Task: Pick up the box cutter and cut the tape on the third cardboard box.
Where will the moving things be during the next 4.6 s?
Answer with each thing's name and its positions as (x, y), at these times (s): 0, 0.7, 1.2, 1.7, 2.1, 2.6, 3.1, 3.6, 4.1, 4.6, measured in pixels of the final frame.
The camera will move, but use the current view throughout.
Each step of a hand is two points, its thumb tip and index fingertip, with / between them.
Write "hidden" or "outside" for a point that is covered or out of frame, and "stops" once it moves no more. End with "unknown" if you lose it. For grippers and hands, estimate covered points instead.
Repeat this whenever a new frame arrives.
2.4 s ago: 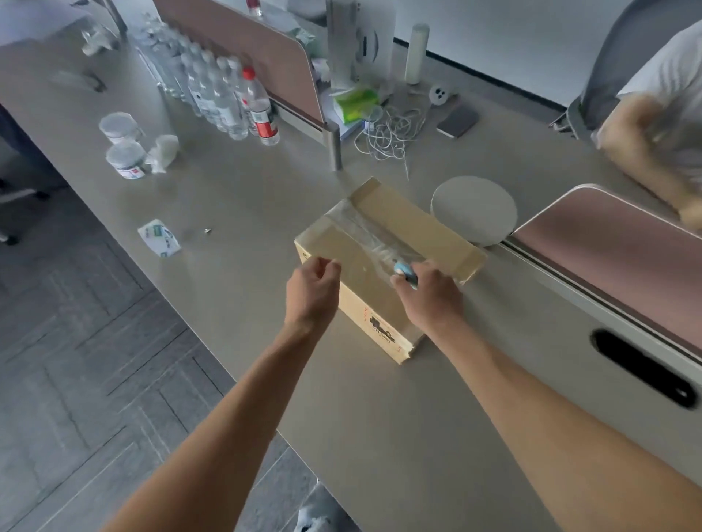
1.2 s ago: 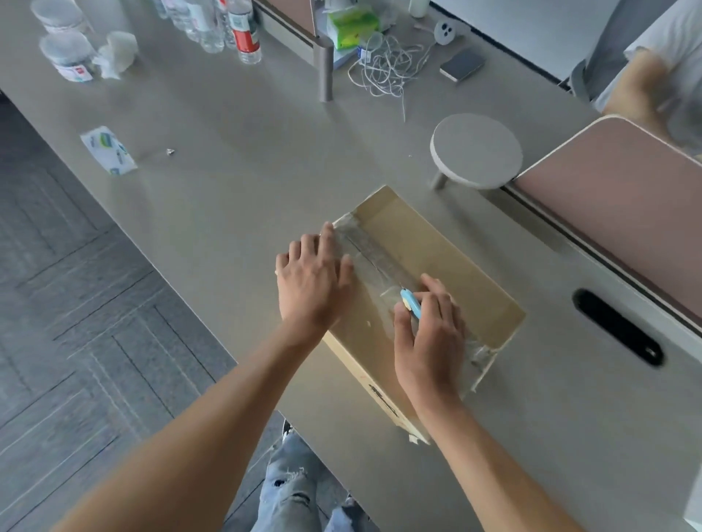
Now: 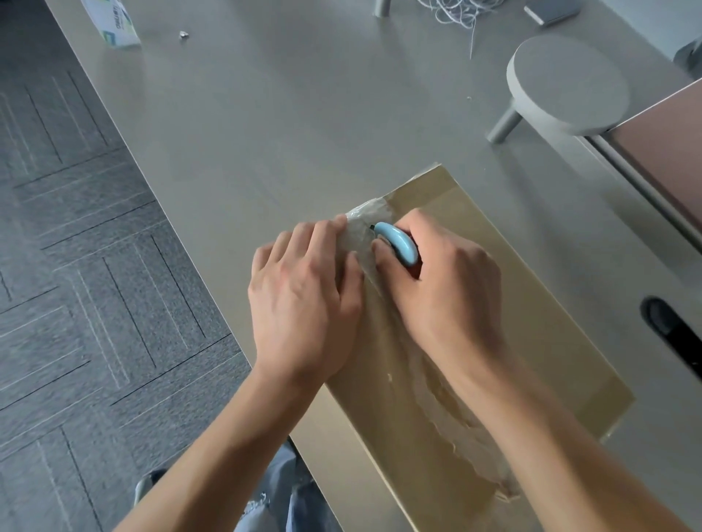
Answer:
light blue box cutter: (398, 243) (402, 251) (406, 261) (419, 281) (425, 292) (433, 303) (441, 319) (448, 332) (461, 348) (474, 366)
left hand: (345, 254)/(339, 230) (346, 252)/(340, 229) (346, 252)/(340, 229) (359, 256)/(341, 229) (374, 262)/(341, 231) (389, 271)/(341, 233) (394, 277)/(341, 232) (395, 282)/(338, 235) (403, 282)/(339, 234) (418, 310)/(371, 209)
right hand: (381, 240)/(401, 251) (380, 248)/(402, 250) (387, 260)/(409, 261) (399, 281)/(423, 281) (406, 291)/(428, 291) (414, 301)/(435, 299) (423, 318)/(446, 316) (424, 328)/(452, 330) (442, 345)/(469, 348) (452, 362)/(485, 368)

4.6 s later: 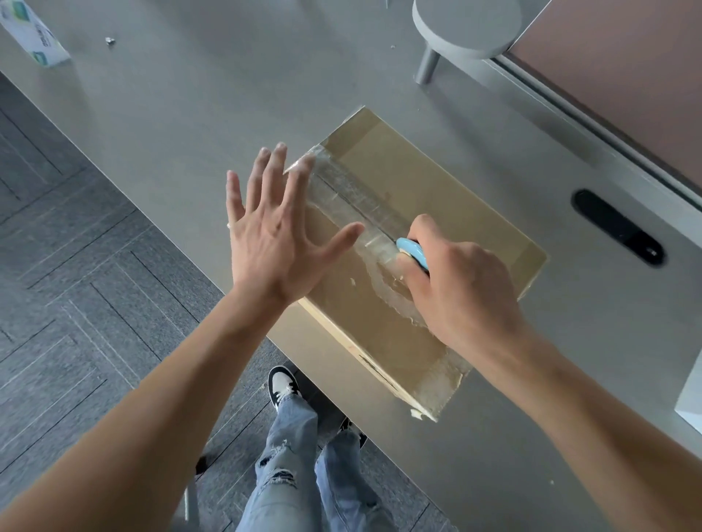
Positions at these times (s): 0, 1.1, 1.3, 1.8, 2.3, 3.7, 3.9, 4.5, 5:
light blue box cutter: (414, 253) (430, 266) (431, 265) (423, 260) (418, 254) (417, 252) (420, 258) (426, 265) (434, 273)
left hand: (362, 222)/(309, 152) (390, 255)/(367, 234) stops
right hand: (398, 256)/(420, 251) (422, 270)/(438, 263) (421, 265)/(436, 257) (414, 260)/(433, 257) (408, 254)/(424, 247) (398, 255)/(430, 257) (407, 263)/(433, 262) (417, 267)/(440, 270) (430, 280)/(450, 280)

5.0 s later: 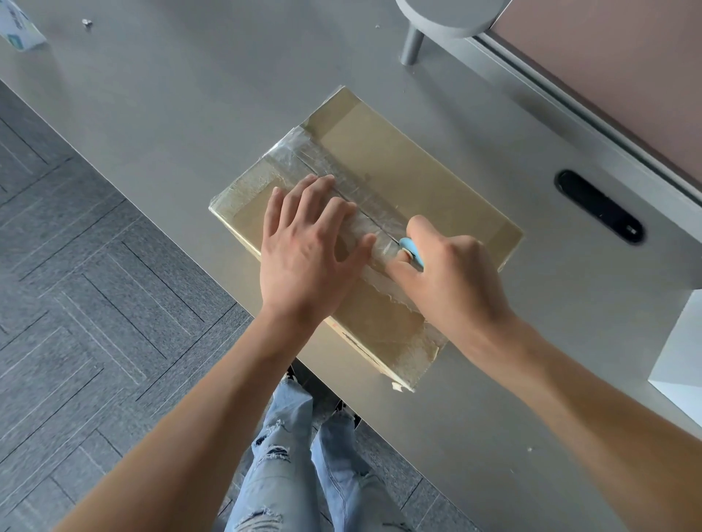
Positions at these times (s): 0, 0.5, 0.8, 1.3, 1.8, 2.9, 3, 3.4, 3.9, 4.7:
light blue box cutter: (411, 250) (426, 263) (437, 273) (454, 289) (470, 304) (479, 326) (472, 327) (536, 317) (525, 272) (523, 273)
left hand: (368, 233)/(347, 212) (369, 233)/(348, 212) (385, 240)/(351, 215) (397, 260)/(351, 211) (400, 272)/(410, 257) (450, 306)/(415, 264) (450, 305)/(416, 264) (475, 293)/(473, 245) (490, 286)/(466, 242) (470, 287)/(465, 243)
right hand: (408, 258)/(426, 256) (426, 270)/(441, 270) (438, 281)/(453, 280) (456, 297)/(472, 297) (473, 311)/(489, 314) (474, 331)/(480, 333) (465, 335)/(468, 337) (535, 307)/(522, 324) (532, 261)/(515, 271) (530, 264)/(520, 271)

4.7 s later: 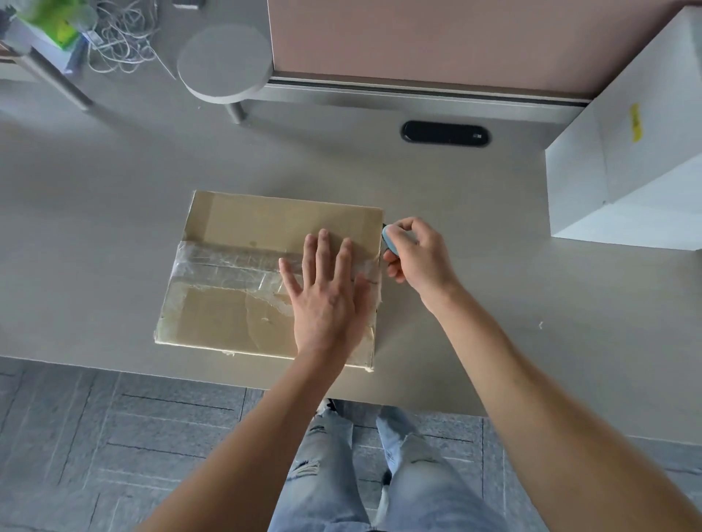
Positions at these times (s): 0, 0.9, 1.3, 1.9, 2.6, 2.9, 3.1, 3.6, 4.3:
brown cardboard box: (276, 276) (276, 276) (276, 276) (274, 288) (311, 257) (343, 255) (339, 263) (329, 268) (318, 270)
light blue box cutter: (393, 239) (398, 308) (391, 366) (324, 233) (381, 246) (412, 300) (388, 332) (350, 340) (418, 276)
left hand: (360, 275)/(344, 244) (344, 322)/(347, 289) (340, 320)/(344, 288) (302, 362)/(266, 354) (293, 273)/(284, 295) (293, 238)/(278, 253) (297, 221)/(278, 228) (339, 215)/(333, 187) (377, 314)/(382, 284)
right hand: (392, 231)/(391, 238) (384, 301)/(387, 312) (378, 364)/(379, 372) (313, 236)/(327, 229) (377, 245)/(386, 247) (400, 293)/(404, 306) (372, 319)/(372, 339) (339, 326)/(341, 332) (413, 280)/(415, 271)

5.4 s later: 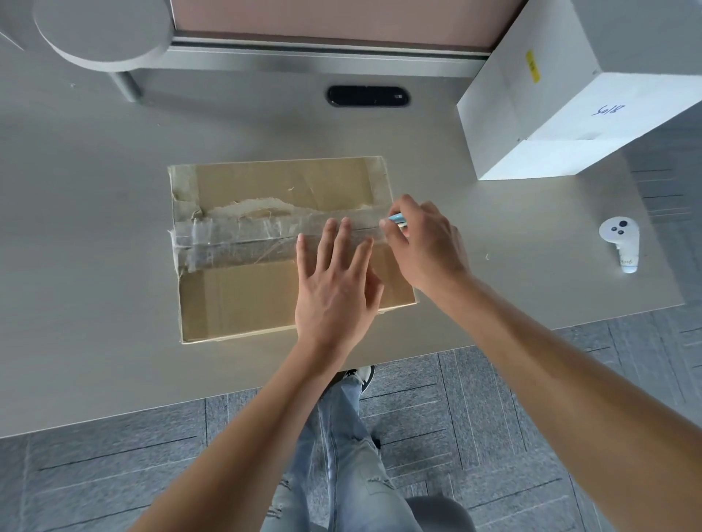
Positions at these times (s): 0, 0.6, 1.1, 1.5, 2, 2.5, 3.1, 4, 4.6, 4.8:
light blue box cutter: (397, 219) (408, 218) (420, 229) (410, 234) (408, 239) (421, 177) (405, 172) (401, 170) (406, 201) (412, 211)
left hand: (367, 269)/(362, 240) (368, 267)/(362, 239) (370, 269)/(362, 238) (380, 259)/(367, 224) (388, 249)/(370, 222) (383, 232)/(361, 204) stops
right hand: (384, 218)/(393, 218) (395, 216)/(401, 220) (413, 225)/(411, 231) (407, 226)/(401, 232) (402, 236)/(399, 238) (421, 168)/(414, 181) (407, 163)/(400, 178) (405, 160)/(399, 177) (401, 191)/(404, 207) (405, 202)/(409, 218)

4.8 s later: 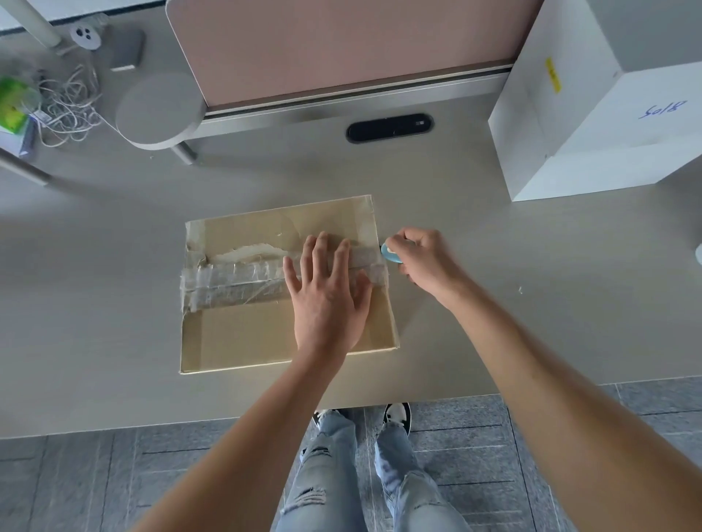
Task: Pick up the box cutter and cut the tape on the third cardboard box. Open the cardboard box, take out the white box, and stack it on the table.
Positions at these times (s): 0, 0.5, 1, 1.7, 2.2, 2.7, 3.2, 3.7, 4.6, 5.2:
brown cardboard box: (285, 283) (285, 283) (285, 283) (285, 283) (285, 283) (289, 285) (282, 301) (294, 317) (294, 282) (285, 290)
light blue box cutter: (392, 252) (396, 276) (400, 302) (466, 336) (526, 318) (524, 323) (524, 323) (524, 323) hidden hidden
left hand: (360, 274)/(342, 247) (359, 274)/(342, 248) (359, 273)/(343, 247) (360, 274)/(342, 246) (360, 275)/(342, 249) (322, 323)/(308, 285) (274, 337)/(242, 294) (276, 402)/(260, 382) (280, 347)/(244, 316) (205, 306)/(141, 280)
right hand: (392, 241)/(395, 258) (397, 263)/(401, 278) (402, 287)/(408, 305) (462, 328)/(463, 342) (516, 329)/(535, 318) (389, 298)/(392, 309) (389, 283)/(385, 317) (339, 314)/(336, 306) (302, 207)/(308, 166) (299, 248)/(318, 192)

